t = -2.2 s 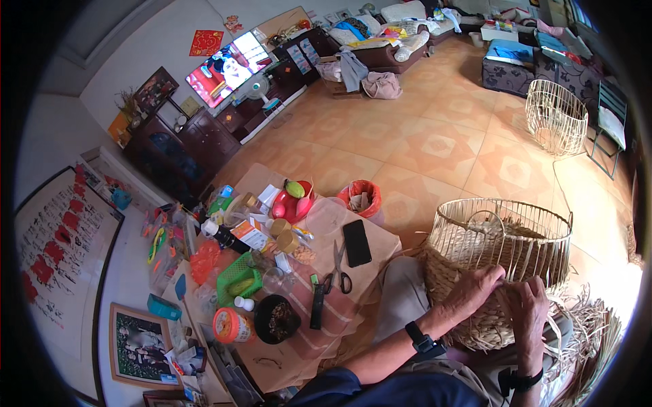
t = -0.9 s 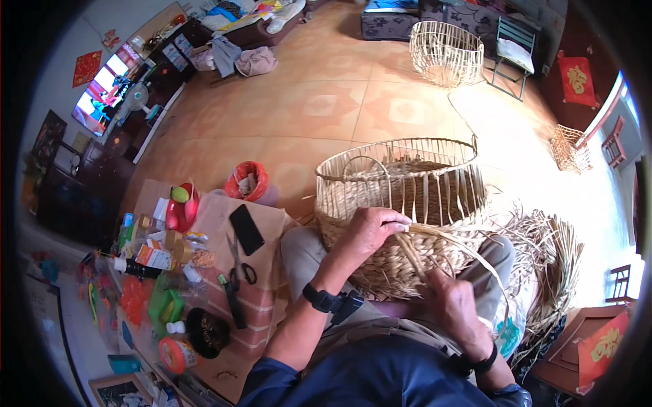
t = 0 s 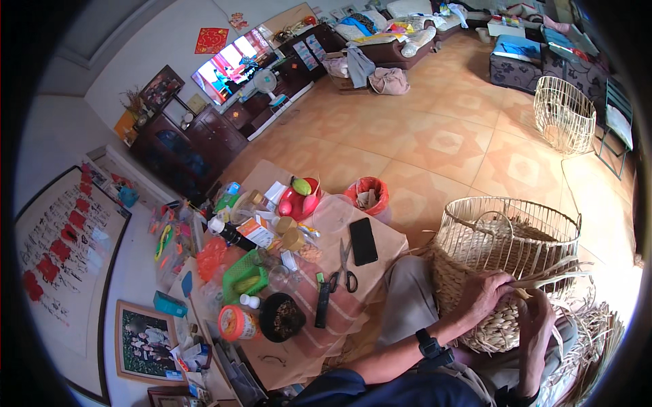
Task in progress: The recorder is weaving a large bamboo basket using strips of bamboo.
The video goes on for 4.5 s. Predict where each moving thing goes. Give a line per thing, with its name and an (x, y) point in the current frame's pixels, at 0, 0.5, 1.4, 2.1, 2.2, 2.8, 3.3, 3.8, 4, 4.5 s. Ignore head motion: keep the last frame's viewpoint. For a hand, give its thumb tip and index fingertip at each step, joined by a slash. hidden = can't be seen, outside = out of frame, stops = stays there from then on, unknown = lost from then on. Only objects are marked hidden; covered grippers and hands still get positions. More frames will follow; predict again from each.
bunch of flat weaving strips: (530, 285) (552, 261) (549, 260) (528, 263) (529, 263) (525, 274) (539, 284) (542, 286) (527, 290) (537, 302)
left hand: (509, 287)/(510, 280) (509, 290)/(520, 268) (508, 295)/(503, 285) (507, 292)/(516, 280) (510, 291)/(519, 279) (505, 293)/(509, 290) (509, 295)/(524, 276) (511, 293)/(522, 283) (513, 289)/(517, 285) (515, 287)/(516, 284)
right hand: (523, 301)/(529, 296) (537, 264)/(541, 263) (527, 271)/(530, 268) (532, 282)/(538, 263) (533, 283)/(540, 266) (538, 292)/(544, 282) (561, 305)/(557, 297) (573, 313)/(565, 319) (551, 345)/(545, 343) (580, 339)/(591, 327)

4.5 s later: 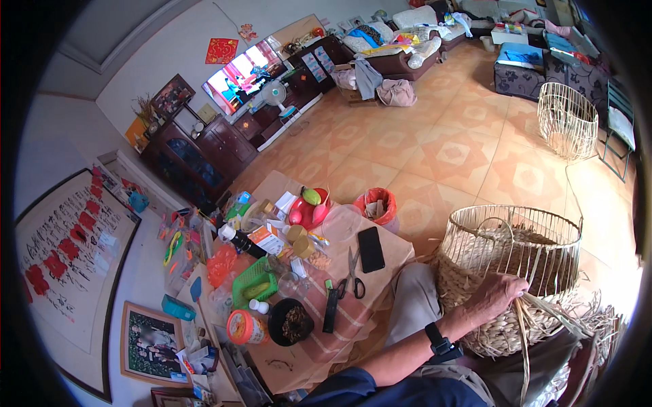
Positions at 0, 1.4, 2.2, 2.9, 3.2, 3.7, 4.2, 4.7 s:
bunch of flat weaving strips: (538, 303) (542, 288) (557, 244) (550, 249) (544, 255) (540, 282) (542, 285) (542, 294)
right hand: (584, 340)/(595, 327) (583, 332)/(578, 334) (532, 268)/(538, 268) (533, 269)/(535, 266) (531, 276)/(538, 258) (533, 297)/(541, 284) (543, 294)/(539, 297) (546, 328)/(542, 326)

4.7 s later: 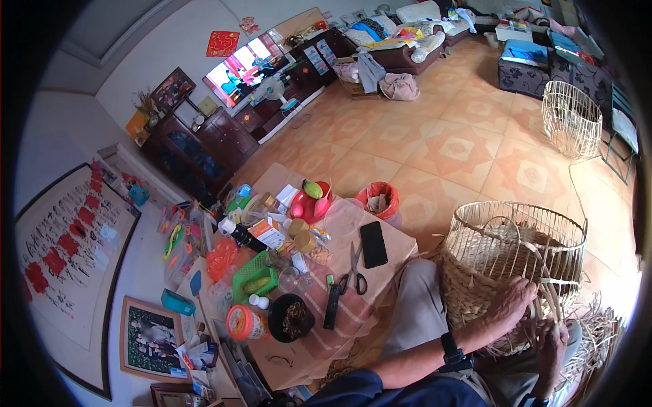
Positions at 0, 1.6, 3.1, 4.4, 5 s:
bunch of flat weaving strips: (547, 295) (532, 288) (532, 301) (540, 292) (556, 258)
left hand: (532, 296)/(527, 294) (515, 289)/(515, 281) (517, 284)/(522, 282) (514, 292)/(517, 283) (521, 304)/(525, 282)
right hand: (548, 330)/(545, 328) (560, 299)/(557, 294) (527, 334)/(538, 322) (551, 301)/(552, 291) (541, 263)/(543, 263)

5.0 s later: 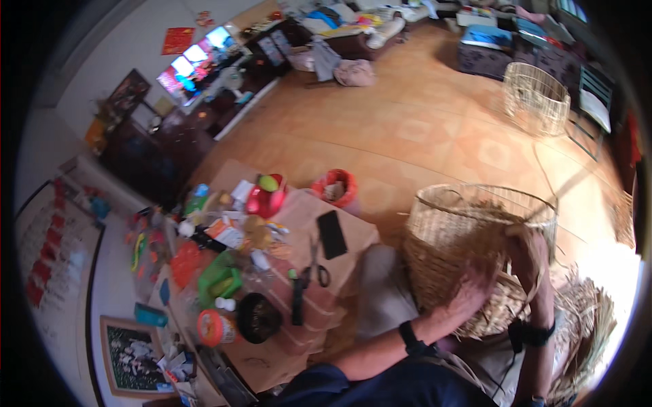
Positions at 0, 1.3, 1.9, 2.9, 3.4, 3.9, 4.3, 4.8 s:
bunch of flat weaving strips: (525, 236) (502, 248) (490, 245) (507, 292) (507, 282) stops
left hand: (492, 283)/(493, 262) (491, 285)/(494, 254) (508, 304)/(522, 279) unknown
right hand: (509, 242)/(511, 242) (537, 241)/(540, 234) (506, 289)/(512, 280) (538, 312)/(523, 322) (544, 319)/(545, 317) (575, 307)/(571, 298) (575, 266)/(562, 272) (588, 307)/(595, 294)

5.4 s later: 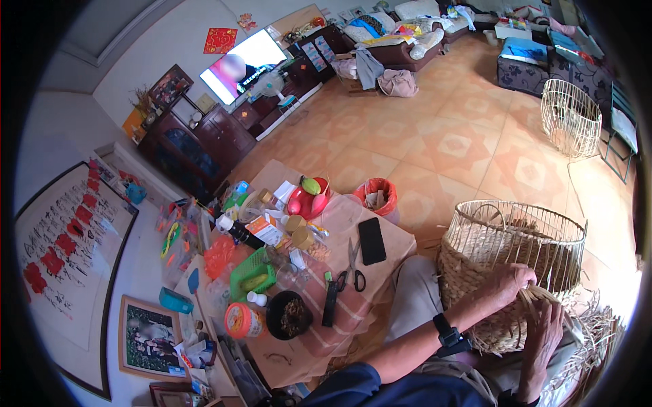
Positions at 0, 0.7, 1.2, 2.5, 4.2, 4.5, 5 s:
bunch of flat weaving strips: (536, 295) (536, 301) (551, 284) (556, 264) (542, 262) stops
left hand: (521, 281)/(528, 281) (516, 288)/(533, 280) (523, 289)/(523, 278) (520, 300)/(523, 285) (359, 339)/outside (350, 340)/outside (357, 347)/outside
right hand: (531, 316)/(543, 303) (523, 347)/(527, 351) (543, 325)/(538, 310) (543, 275)/(546, 275) (533, 272)/(537, 268) stops

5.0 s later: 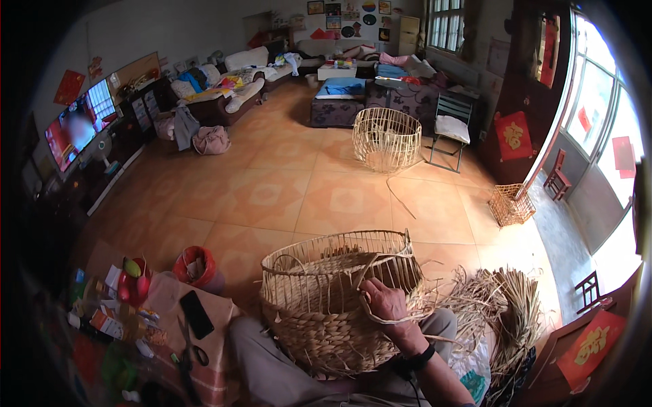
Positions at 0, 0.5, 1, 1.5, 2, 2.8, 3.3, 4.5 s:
bunch of flat weaving strips: (367, 280) (376, 275) (366, 278) (354, 285) (373, 295) (369, 303) (383, 303) (391, 303)
left hand: outside (200, 334)/(284, 317) (220, 322)/(269, 305) outside/(417, 394) outside (328, 342)/(337, 334) (274, 314)/(287, 303) (309, 266)/(299, 266)
right hand: (360, 295)/(362, 290) (366, 292)/(370, 288) (370, 291)/(367, 284) (370, 301)/(373, 279) (387, 305)/(390, 292) (371, 314)/(382, 313) (415, 293)/(402, 300) (446, 289)/(438, 292)

